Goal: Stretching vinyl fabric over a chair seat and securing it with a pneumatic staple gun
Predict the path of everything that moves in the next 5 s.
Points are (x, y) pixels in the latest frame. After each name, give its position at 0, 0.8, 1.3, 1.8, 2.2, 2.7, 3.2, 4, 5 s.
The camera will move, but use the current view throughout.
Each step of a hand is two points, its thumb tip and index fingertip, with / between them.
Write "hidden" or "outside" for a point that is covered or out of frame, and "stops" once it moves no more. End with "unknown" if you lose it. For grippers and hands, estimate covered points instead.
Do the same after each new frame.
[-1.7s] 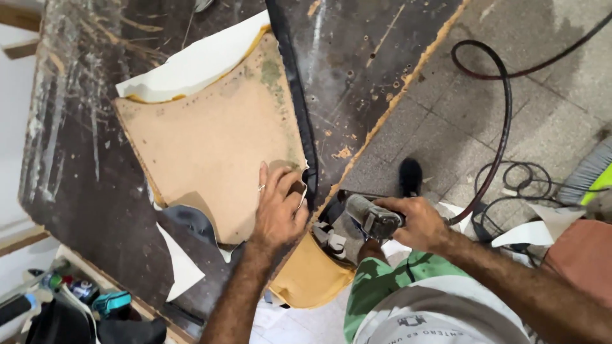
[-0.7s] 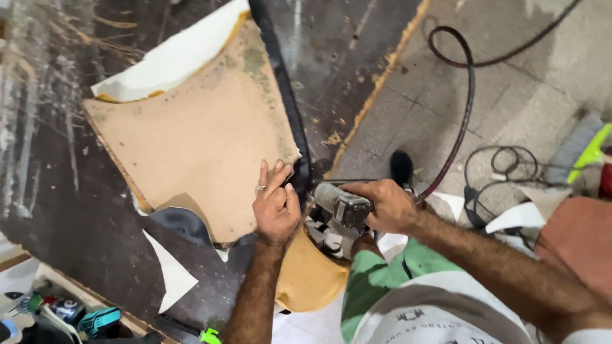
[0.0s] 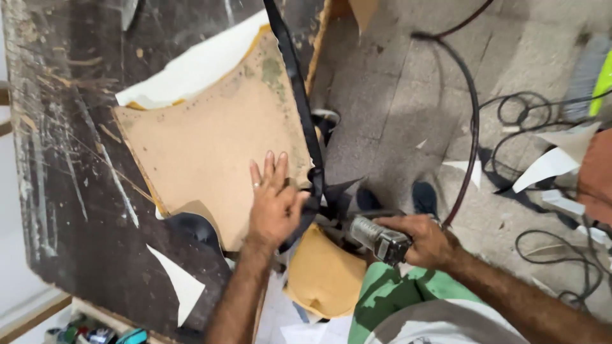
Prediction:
chair seat with black vinyl cover: (224, 143) (213, 135) (219, 128) (225, 129) (220, 130) (220, 133) (224, 134) (213, 130) (224, 128)
pneumatic staple gun: (379, 238) (355, 205) (352, 213) (371, 228) (353, 224) (354, 229) (347, 233) (348, 204) (357, 231)
left hand: (309, 191)/(296, 195) (301, 187)/(296, 201) (295, 178)/(291, 195) (307, 192)/(294, 204) (295, 185)/(293, 203) (296, 183)/(291, 201) (292, 174)/(289, 194) (296, 153)/(278, 167) (300, 211)/(289, 216)
right hand: (384, 244)/(375, 218) (358, 213)/(348, 195) (354, 220)/(348, 202) (371, 234)/(365, 213) (352, 231)/(347, 212) (349, 233)/(344, 212) (347, 233)/(343, 210) (349, 210)/(346, 191) (359, 241)/(355, 217)

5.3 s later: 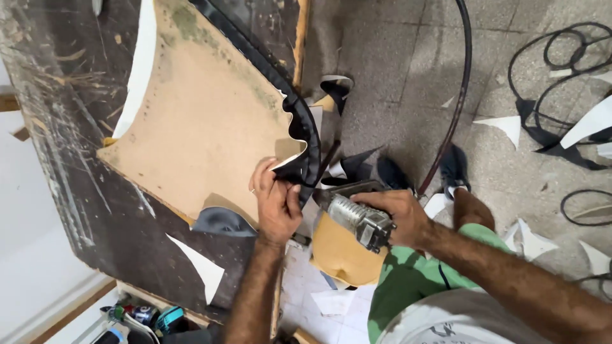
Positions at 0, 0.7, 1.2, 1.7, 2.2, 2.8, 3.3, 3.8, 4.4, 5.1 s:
chair seat with black vinyl cover: (210, 117) (209, 120) (204, 129) (199, 133) (196, 144) (195, 140) (189, 141) (191, 139) (191, 146) (189, 140)
pneumatic staple gun: (360, 216) (347, 204) (344, 195) (338, 206) (352, 215) (314, 162) (338, 175) (334, 189) (329, 200) (326, 191)
left hand: (297, 188)/(292, 192) (293, 168)/(287, 175) (295, 159)/(286, 163) (289, 153)/(282, 159) (274, 123)/(268, 132) (301, 182)/(289, 196) (288, 172)/(282, 179) (279, 166)/(279, 170) (279, 176)/(275, 176) (278, 189)/(274, 191)
right hand: (358, 226)/(353, 201) (344, 210)/(340, 184) (344, 199)/(338, 183) (334, 209)/(331, 191) (351, 221)/(349, 198) (324, 167)/(316, 153) (338, 185)/(331, 165) (335, 195)/(330, 181) (326, 204)/(323, 189) (329, 200)/(321, 186)

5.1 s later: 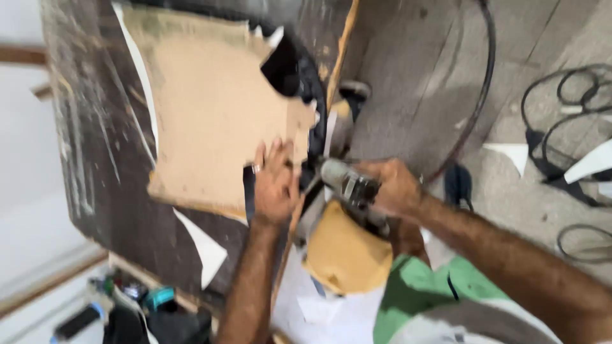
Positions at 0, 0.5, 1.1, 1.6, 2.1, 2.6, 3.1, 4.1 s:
chair seat with black vinyl cover: (224, 111) (220, 117) (212, 123) (209, 126) (202, 130) (205, 124) (213, 120) (213, 125)
pneumatic staple gun: (348, 181) (340, 196) (343, 193) (339, 174) (337, 175) (336, 185) (357, 161) (351, 172)
left hand: (302, 172)/(296, 175) (292, 162)/(292, 170) (292, 152)/(292, 161) (299, 147)/(289, 156) (289, 150)/(281, 150) (281, 145)/(273, 156) (294, 116)/(288, 130) (297, 113)/(286, 129)
right hand: (351, 190)/(344, 176) (339, 202)/(338, 185) (342, 199)/(340, 181) (345, 176)/(336, 160) (342, 176)/(335, 159) (338, 193)/(336, 179) (359, 176)/(359, 152) (355, 179)/(352, 164)

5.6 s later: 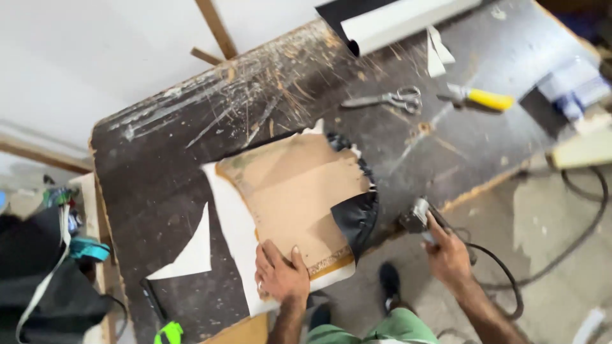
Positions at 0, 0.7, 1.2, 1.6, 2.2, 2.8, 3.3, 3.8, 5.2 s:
chair seat with black vinyl cover: (295, 206) (287, 200) (299, 187) (308, 184) (299, 182) (305, 179) (292, 181) (292, 182) (290, 188)
pneumatic staple gun: (427, 222) (435, 142) (435, 142) (435, 142) (435, 142) (435, 142) (435, 142) (435, 142) (385, 259)
left hand: (297, 248)/(268, 241) (360, 253)/(329, 225) (355, 234)/(335, 208) (342, 206)/(319, 179) (357, 232)/(340, 207) (357, 228)/(343, 200) (349, 218)/(347, 203) (355, 254)/(345, 210) (342, 251)/(347, 209)
right hand: (426, 244)/(427, 212) (351, 281)/(347, 278) (350, 246)/(344, 240) (355, 214)/(349, 217) (347, 266)/(345, 250) (360, 271)/(364, 281) (345, 264)/(356, 269) (349, 277)/(352, 270) (401, 274)/(407, 272)

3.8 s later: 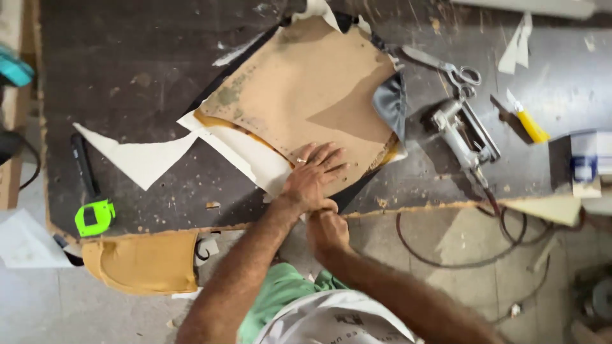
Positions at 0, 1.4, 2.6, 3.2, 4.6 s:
chair seat with black vinyl cover: (304, 110) (301, 116) (309, 120) (328, 130) (335, 135)
pneumatic staple gun: (465, 136) (367, 231) (485, 157) stops
left hand: (338, 213)/(349, 168) (324, 205)/(349, 167) (386, 145)/(365, 112) (381, 189)/(373, 148) (356, 217)/(372, 178)
right hand: (315, 229)/(320, 224) (374, 250)/(379, 250) (374, 170)/(375, 180) (362, 209)/(353, 228) (403, 191)/(401, 192)

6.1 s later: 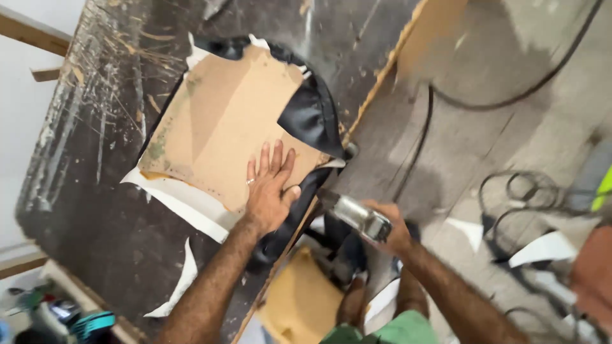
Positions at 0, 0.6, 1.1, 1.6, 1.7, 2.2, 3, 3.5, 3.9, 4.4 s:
pneumatic staple gun: (360, 216) (341, 211) (334, 223) (327, 245) (324, 253) (311, 268) (331, 269) (392, 25) outside outside
left hand: (300, 192)/(294, 152) (295, 191)/(292, 152) (295, 189)/(293, 151) (296, 189)/(294, 151) (296, 188)/(293, 150) (296, 187)/(294, 150) (298, 187)/(296, 158) (302, 194)/(299, 156) (301, 182)/(297, 153) (310, 172)/(284, 144)
right hand: (357, 230)/(355, 214) (337, 226)/(344, 224) (330, 240)/(342, 238) (321, 254)/(323, 248) (317, 255)/(318, 250) (306, 273)/(305, 266) (338, 274)/(339, 253) (388, 56)/(378, 9) (328, 193)/(322, 176) (304, 175)/(311, 175)

